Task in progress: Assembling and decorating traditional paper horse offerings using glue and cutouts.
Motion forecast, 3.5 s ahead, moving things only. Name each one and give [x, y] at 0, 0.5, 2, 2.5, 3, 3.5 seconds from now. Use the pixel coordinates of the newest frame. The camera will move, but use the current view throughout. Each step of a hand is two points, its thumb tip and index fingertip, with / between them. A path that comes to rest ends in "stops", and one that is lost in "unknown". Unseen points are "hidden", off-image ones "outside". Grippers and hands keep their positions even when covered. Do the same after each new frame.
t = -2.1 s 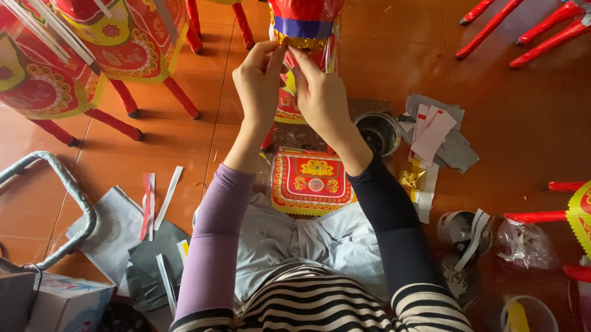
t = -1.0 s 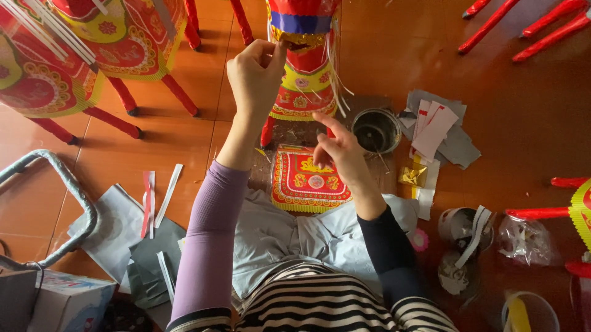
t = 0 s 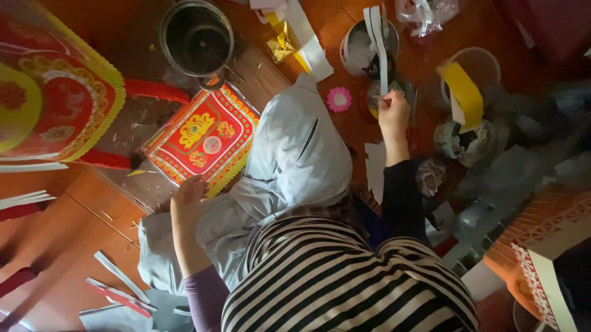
small white paper cutout: hidden hidden [295, 72] [206, 183] [224, 185] [206, 174]
left hand: [199, 183]/[202, 176] [204, 179]/[206, 172] [217, 181]/[211, 174] [210, 187]/[192, 179] [229, 186]/[234, 186] [217, 179]/[213, 168]
right hand: [381, 95]/[386, 97] [368, 93]/[369, 94] [296, 73]/[295, 61] [217, 184]/[215, 184] [221, 189]/[210, 181] [209, 180]/[189, 174]

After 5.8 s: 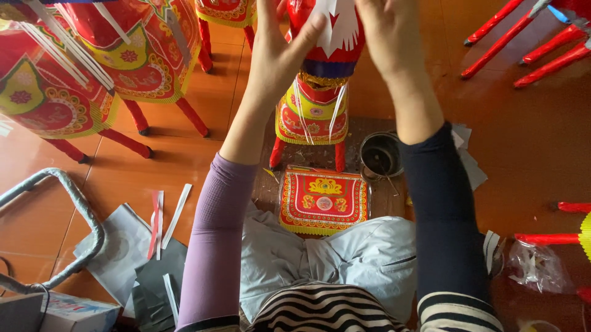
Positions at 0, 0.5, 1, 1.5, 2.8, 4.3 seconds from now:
left hand: [324, 25]/outside [316, 32]/outside [304, 38]/outside [290, 47]/[301, 15] [291, 54]/[300, 26] [288, 51]/[301, 25]
right hand: outside [366, 19]/outside [377, 44]/[408, 2] [378, 77]/[401, 35] [350, 118]/[351, 97] [337, 142]/[333, 126]

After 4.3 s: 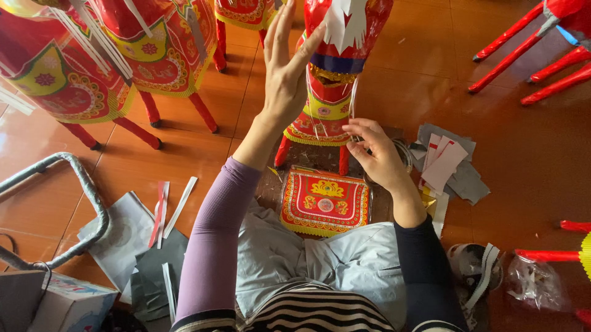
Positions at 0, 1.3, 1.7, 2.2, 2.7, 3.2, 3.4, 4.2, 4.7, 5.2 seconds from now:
left hand: [307, 51]/[323, 27] [307, 48]/[316, 24] [308, 44]/[315, 28] [298, 54]/[319, 23] [303, 66]/[321, 34] [301, 18]/outside [296, 32]/[312, 3] [293, 207]/[299, 202] [301, 204]/[304, 197] [301, 202]/[304, 196]
right hand: [347, 144]/[344, 128] [348, 157]/[342, 144] [347, 159]/[341, 147] [349, 163]/[345, 151] [351, 169]/[345, 157] [352, 173]/[346, 161] [355, 176]/[349, 165] [499, 324]/[491, 329] [474, 324]/[475, 326] outside

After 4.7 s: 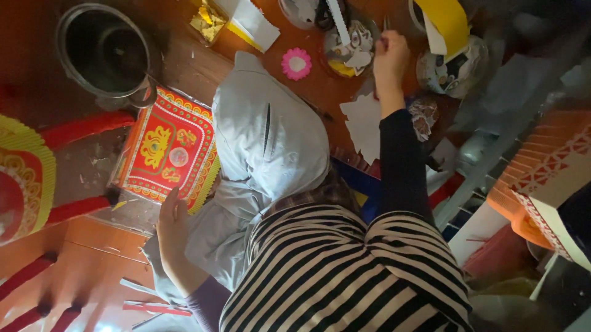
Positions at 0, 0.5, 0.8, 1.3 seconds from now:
right hand: [381, 39]/[383, 38] [445, 63]/[451, 60] [440, 65]/[443, 62] [457, 46]/[463, 43]

